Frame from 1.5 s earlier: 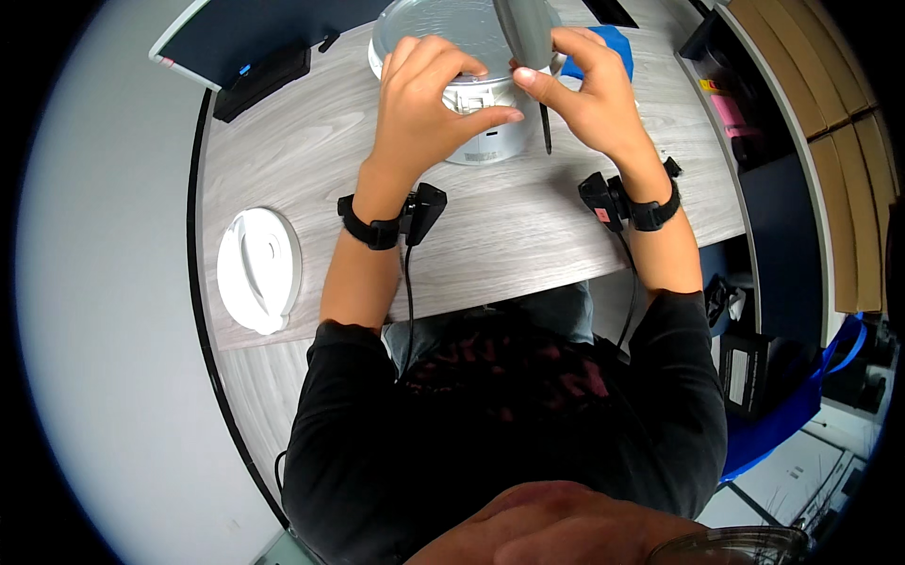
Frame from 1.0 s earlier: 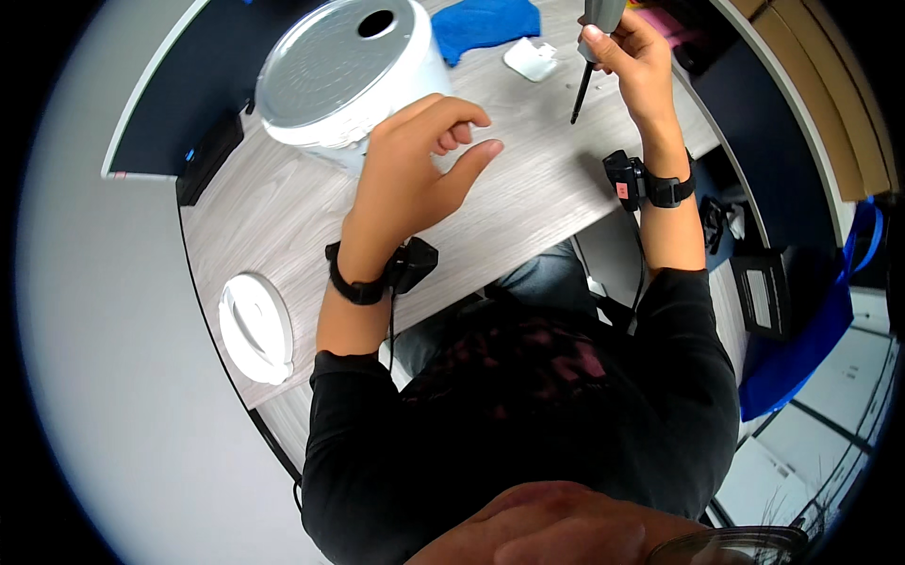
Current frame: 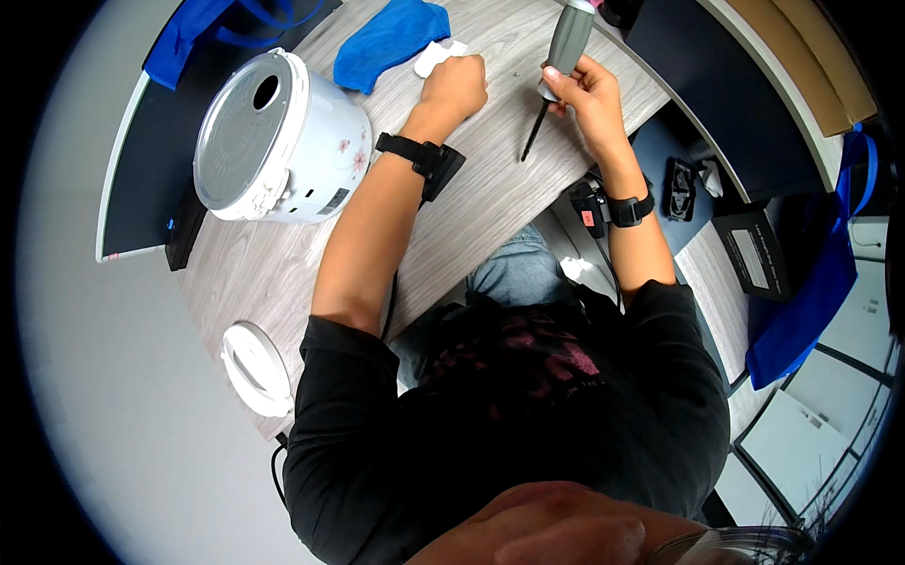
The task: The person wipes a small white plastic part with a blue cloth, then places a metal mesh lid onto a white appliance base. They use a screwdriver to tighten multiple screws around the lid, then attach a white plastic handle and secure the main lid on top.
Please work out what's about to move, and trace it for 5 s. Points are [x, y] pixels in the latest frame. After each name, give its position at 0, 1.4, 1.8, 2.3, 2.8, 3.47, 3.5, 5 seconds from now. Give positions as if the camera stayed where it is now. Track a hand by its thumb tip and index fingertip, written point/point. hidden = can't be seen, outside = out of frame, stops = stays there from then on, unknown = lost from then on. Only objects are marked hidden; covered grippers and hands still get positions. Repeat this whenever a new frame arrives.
gray-handled screwdriver: [553, 79] [295, 152] [290, 155] [239, 147] [194, 148] [192, 144] [192, 144] [205, 152]
small metal screw: hidden [346, 219] [347, 217] [312, 210] [264, 161] [265, 162] [265, 162] hidden
left hand: [480, 85]/[475, 80] [352, 220]/[336, 204] [352, 219]/[339, 202] [318, 208]/[300, 187] [267, 159]/[249, 142] [270, 164]/[253, 146] [270, 164]/[253, 146] [252, 152]/[255, 144]
right hand: [540, 68]/[542, 72] [275, 140]/[274, 127] [270, 145]/[269, 134] [201, 129]/[208, 118] [151, 130]/[150, 113] [155, 137]/[157, 117] [156, 138]/[157, 118] [166, 153]/[153, 115]

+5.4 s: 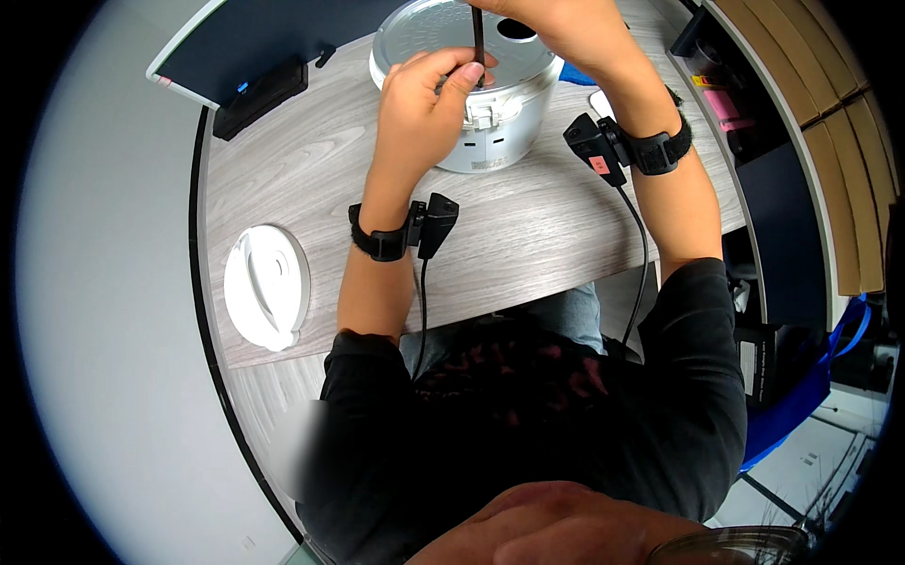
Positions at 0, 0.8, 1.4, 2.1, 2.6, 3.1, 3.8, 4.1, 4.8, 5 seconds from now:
gray-handled screwdriver: [478, 20] [476, 16] [542, 1] [582, 57] [502, 49] [521, 55] [508, 94] [507, 92] [523, 91] [523, 91]
white rice cooker base: [471, 88] [471, 88] [471, 88] [463, 74] [407, 75] [399, 71] [406, 74] stops
small white plastic handle: [601, 103] [601, 103] [601, 103] [601, 103] [601, 103] [601, 103] [601, 103] [601, 103] [634, 121] [633, 120]
left hand: [482, 67]/[488, 62] [482, 90]/[501, 64] [478, 87]/[494, 52] [511, 108]/[520, 75] [441, 86]/[443, 54] [438, 71]/[440, 49] [513, 174]/[514, 152] [512, 175]/[514, 150] [564, 169]/[561, 146] [567, 170]/[565, 149]
right hand: outside outside outside [570, 48]/[555, 32] [492, 35]/[480, 38] [505, 47]/[526, 69] [490, 91]/[518, 95] [485, 92]/[519, 101] [583, 93]/[584, 82] [578, 89]/[586, 85]

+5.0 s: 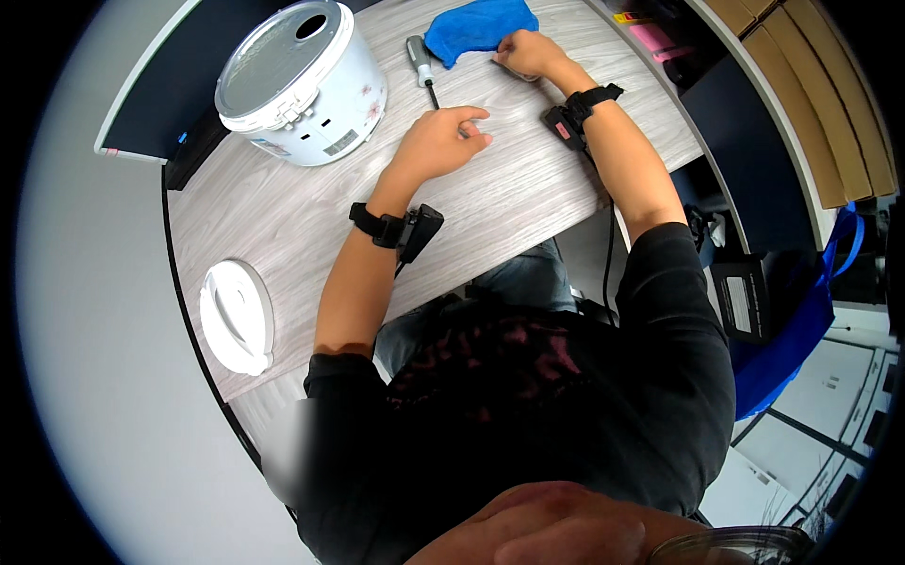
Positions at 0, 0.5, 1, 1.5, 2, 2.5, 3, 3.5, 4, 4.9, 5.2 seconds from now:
small white plastic handle: [518, 69] [526, 68] [318, 115] [232, 178] [266, 156] [266, 139] [268, 137] [265, 131] [280, 133] [298, 133] [312, 130]
left hand: [487, 139]/[483, 119] [458, 140]/[455, 117] [361, 148]/[349, 125] [297, 148]/[289, 138] [296, 159]/[293, 145] [294, 148]/[286, 141] [315, 132]/[277, 85] [314, 124]/[283, 84] [310, 121]/[284, 87] [301, 130]/[275, 92] [305, 133]/[280, 95]
right hand: [493, 56]/[502, 51] [501, 48]/[511, 46] [405, 77]/[383, 46] [345, 111]/[335, 98] [363, 117]/[352, 111] [348, 112]/[345, 94] [348, 110]/[351, 93] [329, 107]/[310, 63] [321, 114]/[305, 74] [336, 103]/[300, 77] [344, 101]/[307, 75]

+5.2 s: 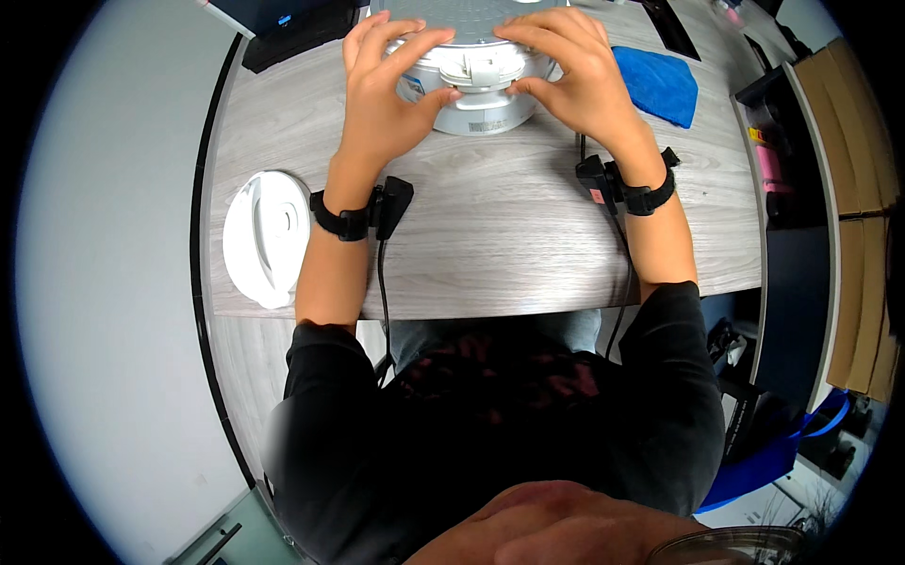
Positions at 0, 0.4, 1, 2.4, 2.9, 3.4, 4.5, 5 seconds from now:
small white plastic handle: [484, 100] [449, 152] stops
round white lid: [267, 239] [267, 239] [263, 248] [275, 177] outside outside [445, 11] [441, 17]
left hand: [450, 89]/[455, 38] [450, 99]/[450, 41] [250, 256]/[228, 226] [272, 263]/[227, 210] [355, 113]/[294, 0] [408, 68]/outside [390, 109]/[331, 13] [388, 121]/[325, 24]
right hand: [512, 84]/[499, 38] [514, 87]/[497, 41] [387, 200]/[360, 170] [319, 198]/[308, 112] [591, 10]/outside outside [565, 15]/outside [560, 18]/outside

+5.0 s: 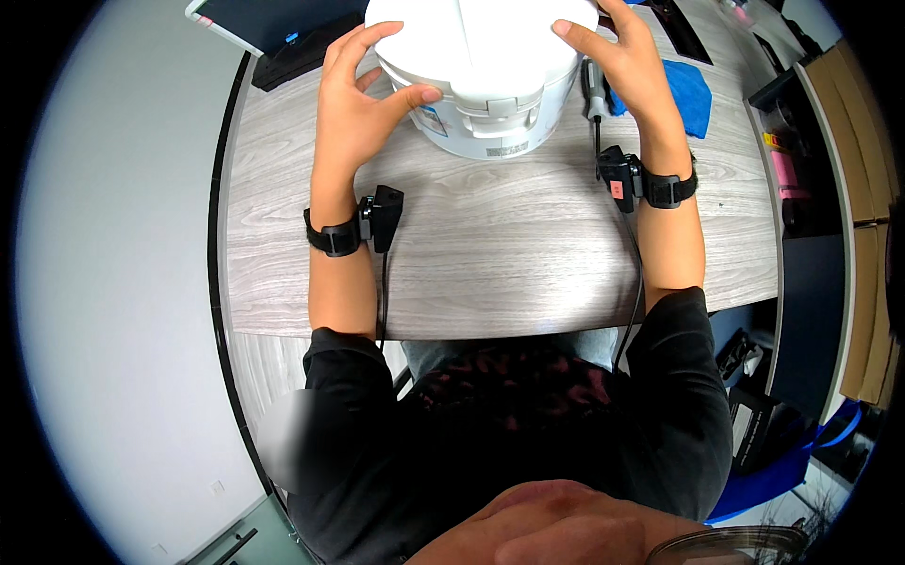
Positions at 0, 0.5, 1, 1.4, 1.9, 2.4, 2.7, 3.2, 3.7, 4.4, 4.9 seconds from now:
round white lid: [481, 28] [472, 32] [468, 32] [466, 36] [459, 39] [463, 41] [462, 44] [460, 47] [457, 51] stops
left hand: [441, 96]/[402, 28] [434, 99]/[394, 35] [430, 98]/[389, 33] [426, 99]/[373, 30] [418, 104]/[356, 29] [420, 104]/[350, 31] [424, 105]/[351, 32] [424, 112]/[347, 28] [423, 114]/[352, 33] [417, 112]/[352, 39] [420, 110]/[356, 40]
right hand: [562, 29]/outside [556, 26]/outside [551, 27]/outside [549, 25]/outside [537, 74]/outside [541, 74]/outside [542, 79]/outside [544, 91]/outside stops

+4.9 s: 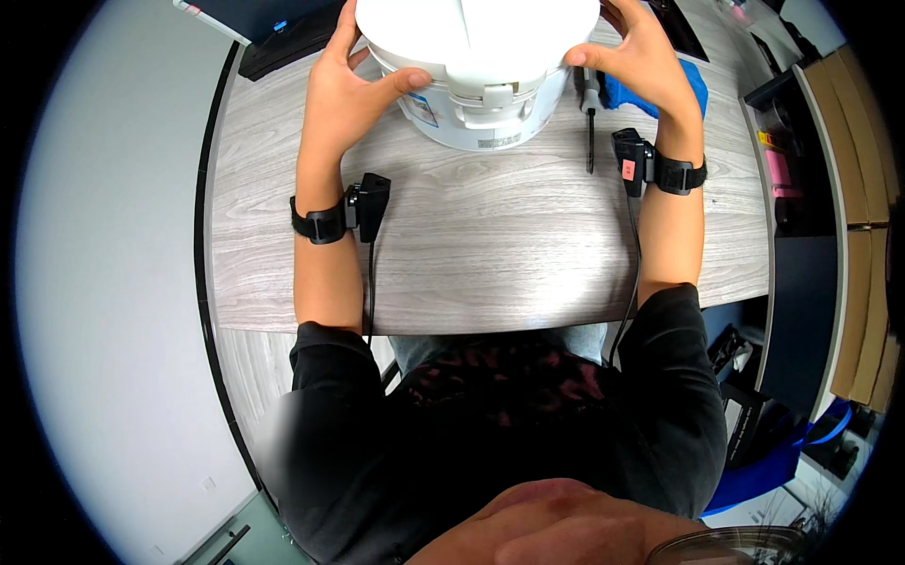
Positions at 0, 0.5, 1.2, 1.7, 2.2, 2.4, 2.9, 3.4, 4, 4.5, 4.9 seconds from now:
left hand: [430, 79]/[363, 2] [429, 81]/[359, 2] [427, 80]/[350, 1] [427, 80]/[355, 7] [425, 74]/[355, 3] [428, 77]/[355, 3] [397, 58]/outside outside outside [471, 81]/[445, 21] [485, 112]/[491, 56]
right hand: [563, 66]/outside [559, 67]/outside [556, 68]/outside [557, 63]/outside [556, 63]/outside [557, 66]/outside [556, 13]/outside [545, 7]/outside [547, 14]/outside [532, 7]/outside [546, 9]/outside

